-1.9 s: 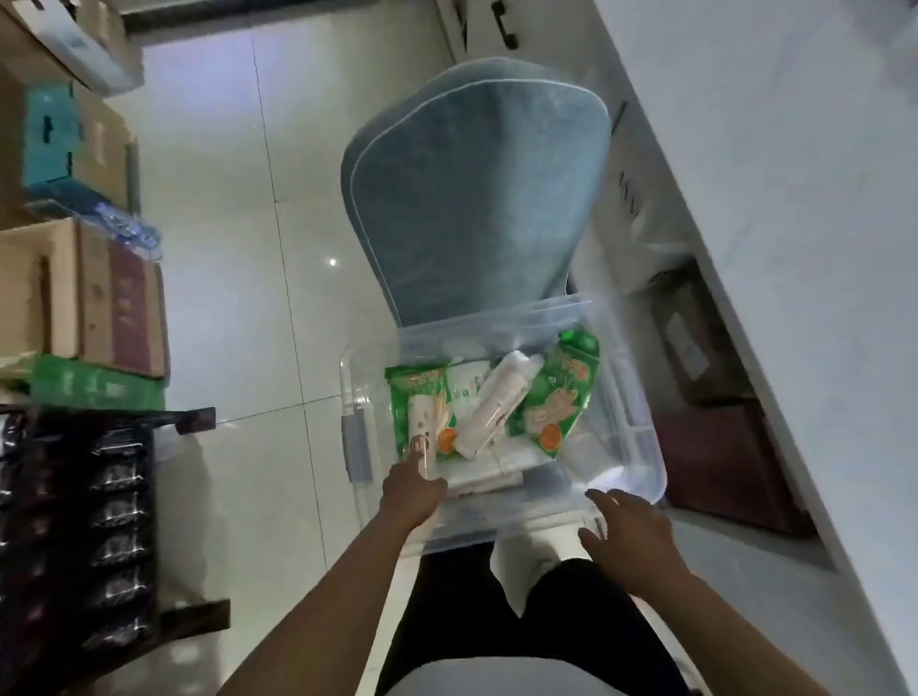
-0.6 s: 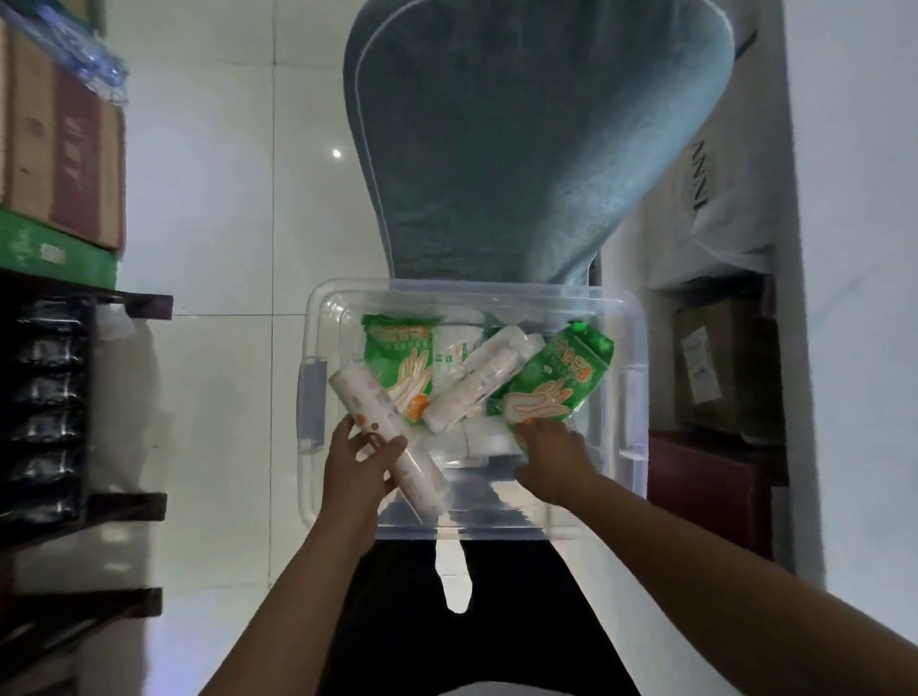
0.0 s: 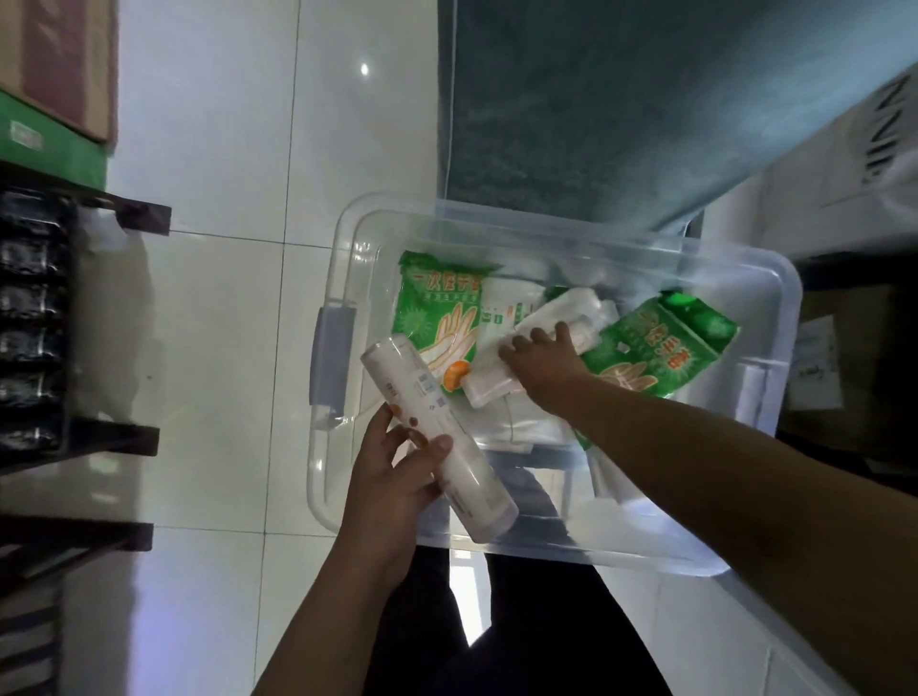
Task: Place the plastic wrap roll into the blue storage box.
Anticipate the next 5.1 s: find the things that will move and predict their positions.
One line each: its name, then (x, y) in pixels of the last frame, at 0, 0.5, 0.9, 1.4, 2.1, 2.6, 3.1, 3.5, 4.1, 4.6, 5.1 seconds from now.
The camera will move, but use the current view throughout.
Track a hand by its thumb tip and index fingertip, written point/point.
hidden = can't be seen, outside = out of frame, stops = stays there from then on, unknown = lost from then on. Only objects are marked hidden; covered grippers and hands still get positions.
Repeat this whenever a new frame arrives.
plastic wrap roll with printed label: (439, 438) (405, 418) (819, 604) hidden hidden hidden hidden hidden hidden outside outside
plastic wrap roll with printed label: (531, 344) (657, 416) outside hidden hidden hidden outside outside outside hidden hidden
left hand: (444, 443)/(414, 396) (419, 414)/(407, 319) (725, 524)/(741, 411) unknown
right hand: (531, 371)/(508, 346) (620, 432)/(652, 375) outside unknown

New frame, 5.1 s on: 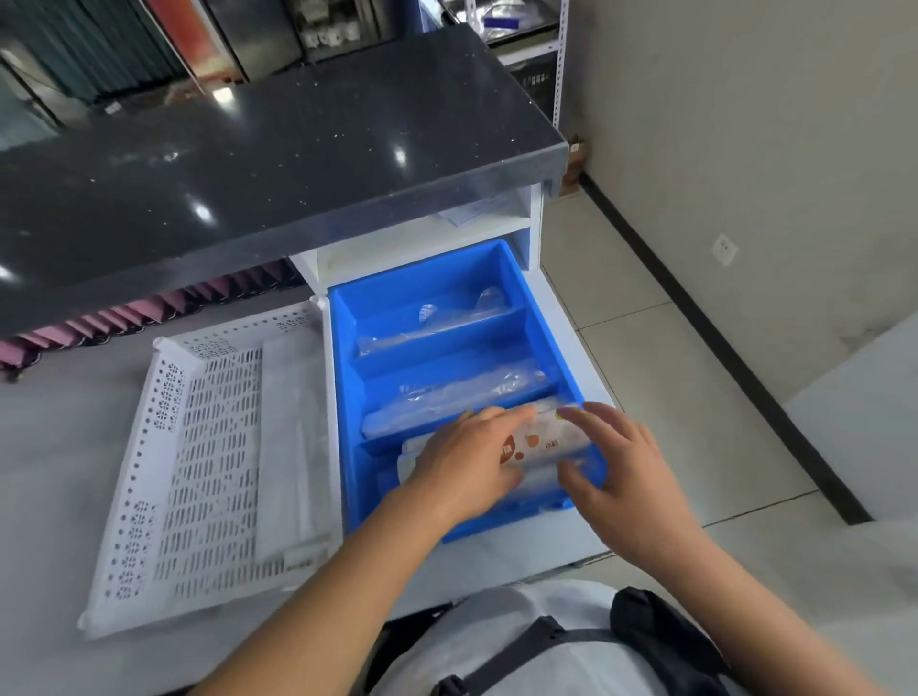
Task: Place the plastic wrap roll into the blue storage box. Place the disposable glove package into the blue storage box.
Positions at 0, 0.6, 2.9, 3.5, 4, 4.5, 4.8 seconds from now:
plastic wrap roll with printed label: (516, 442) (454, 458) hidden hidden hidden hidden hidden
left hand: (520, 463)/(536, 397) outside/(209, 643) outside outside outside outside outside
right hand: (565, 468)/(556, 413) (277, 633)/(253, 565) outside outside outside outside outside

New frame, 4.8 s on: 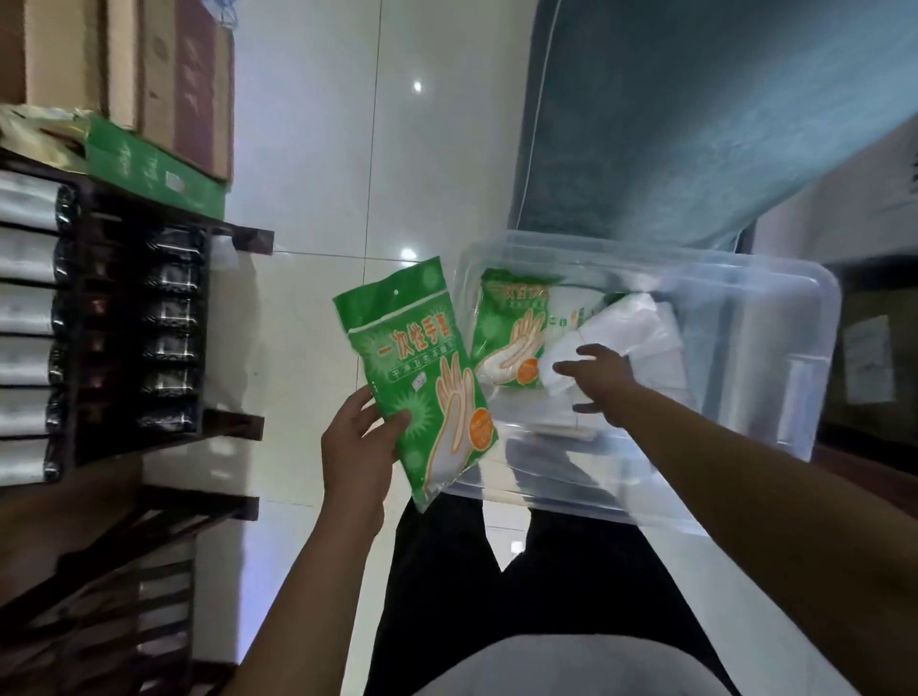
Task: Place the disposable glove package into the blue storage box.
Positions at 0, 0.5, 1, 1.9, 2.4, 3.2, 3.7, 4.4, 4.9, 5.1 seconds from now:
green disposable glove package with price sticker: (417, 379) (415, 353) (378, 337) outside outside outside outside outside outside outside
green disposable glove package: (511, 330) (511, 326) (545, 351) outside outside hidden hidden hidden hidden hidden
left hand: (407, 415)/(394, 384) (407, 401)/(393, 368) (369, 376)/(354, 340) (808, 505)/(847, 440) outside outside outside outside outside outside
right hand: (551, 364)/(572, 350) (522, 340)/(528, 332) (552, 376)/(572, 374) outside outside outside outside outside outside outside

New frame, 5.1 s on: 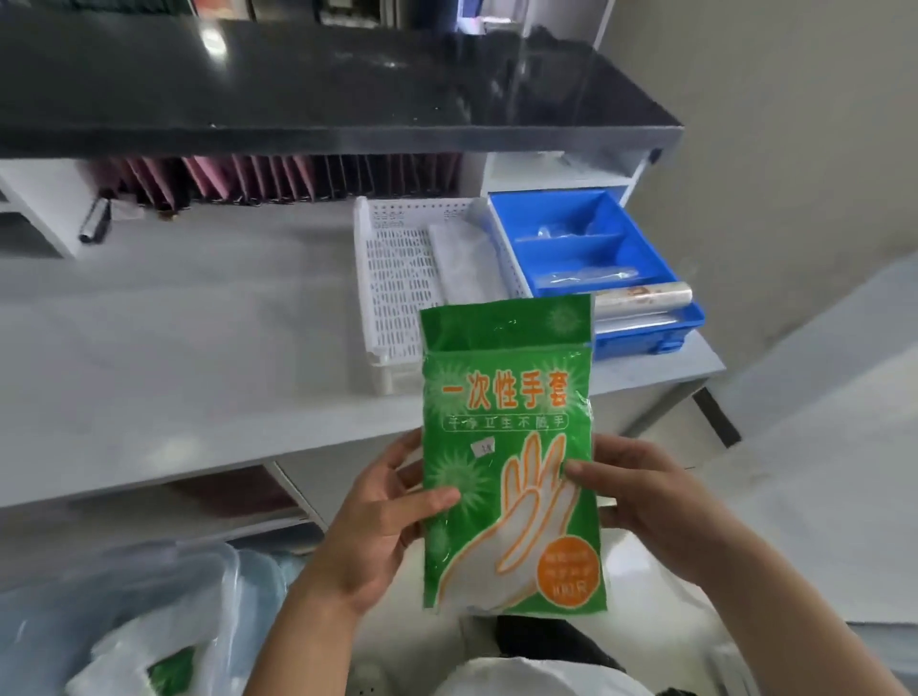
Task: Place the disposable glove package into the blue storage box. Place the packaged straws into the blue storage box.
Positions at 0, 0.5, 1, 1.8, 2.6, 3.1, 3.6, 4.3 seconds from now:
green disposable glove package with price sticker: (512, 455) (707, 356) (747, 250) (569, 190) (559, 196) stops
left hand: (459, 493)/(447, 433) (677, 394)/(655, 342) (567, 292)/(547, 269) (529, 286)/(520, 254) (528, 279)/(514, 249) (529, 281)/(510, 252) (649, 349)/(619, 295) outside
right hand: (565, 467)/(538, 455) (772, 369)/(741, 364) (785, 262)/(787, 253) (613, 181)/(596, 179) (560, 219)/(551, 189) (621, 239)/(613, 217) (692, 337)/(678, 294) (752, 664)/(680, 595)

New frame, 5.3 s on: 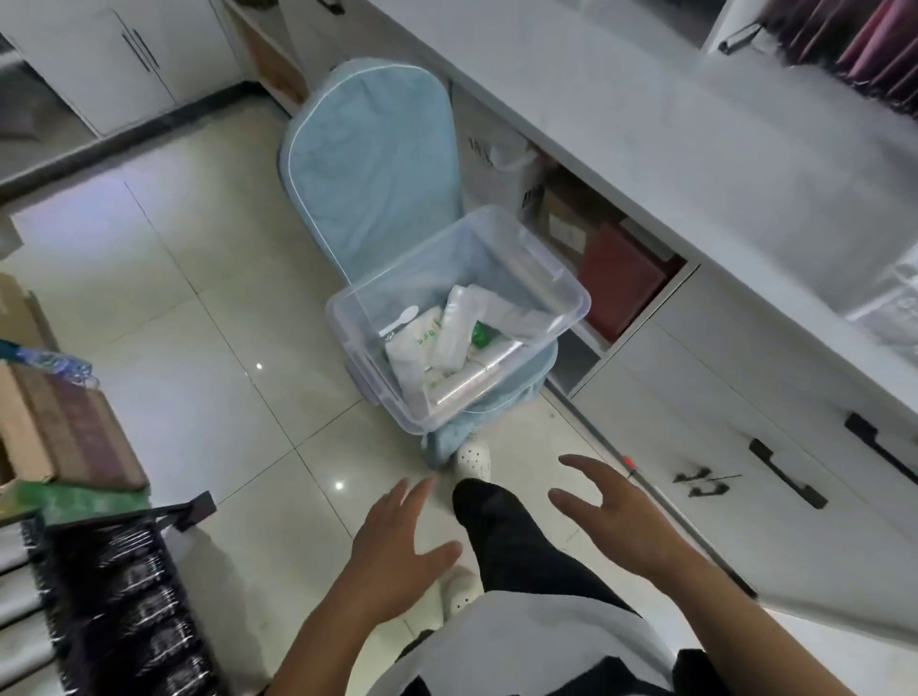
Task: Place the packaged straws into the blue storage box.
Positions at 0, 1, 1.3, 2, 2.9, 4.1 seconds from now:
clear plastic packaged bundle: hidden (406, 345) (416, 368) (427, 353) (510, 326) (470, 243)
white plastic bundle with rubber band: (455, 327) (455, 327) (455, 327) (455, 327) (457, 326) (444, 272)
left hand: (460, 538)/(431, 473) (427, 357)/(419, 359) (432, 363)/(409, 363) (419, 360)/(422, 348) (449, 326)/(433, 326) (449, 271)/(457, 246)
right hand: (552, 493)/(556, 456) (491, 359)/(510, 339) (479, 348)/(493, 338) (477, 342)/(483, 336) (512, 335)/(514, 327) (485, 251)/(480, 234)

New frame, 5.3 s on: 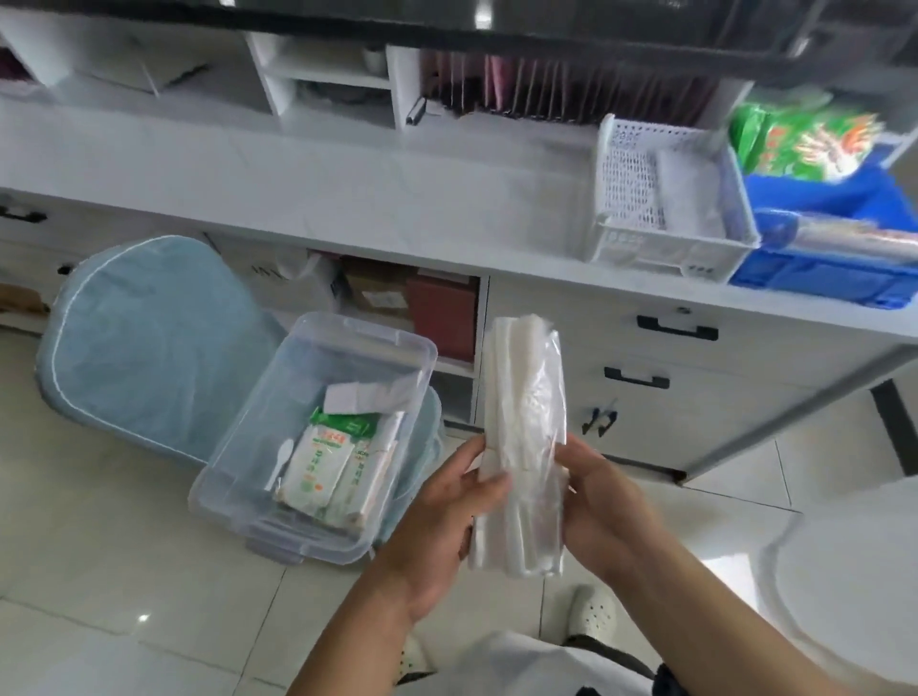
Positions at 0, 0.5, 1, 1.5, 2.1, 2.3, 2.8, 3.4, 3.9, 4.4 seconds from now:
clear plastic packaged bundle: (522, 445) outside outside outside (878, 148) (847, 172) (837, 183) (854, 170) (911, 128) hidden
white plastic bundle with rubber band: (495, 452) (836, 351) outside outside (861, 167) (832, 190) (826, 198) (849, 187) (910, 140) hidden
left hand: (518, 478)/(513, 429) (843, 418)/(824, 355) outside outside (821, 157)/(828, 149) (789, 179)/(793, 181) (779, 188)/(779, 186) (803, 202)/(791, 177) (815, 208)/(772, 177) (646, 357)/(578, 345)
right hand: (538, 452)/(523, 431) (867, 410)/(834, 378) outside outside (885, 166)/(848, 144) (854, 186)/(821, 170) (859, 196)/(833, 188) (845, 193)/(837, 181) (875, 180)/(840, 168) (693, 318)/(648, 298)

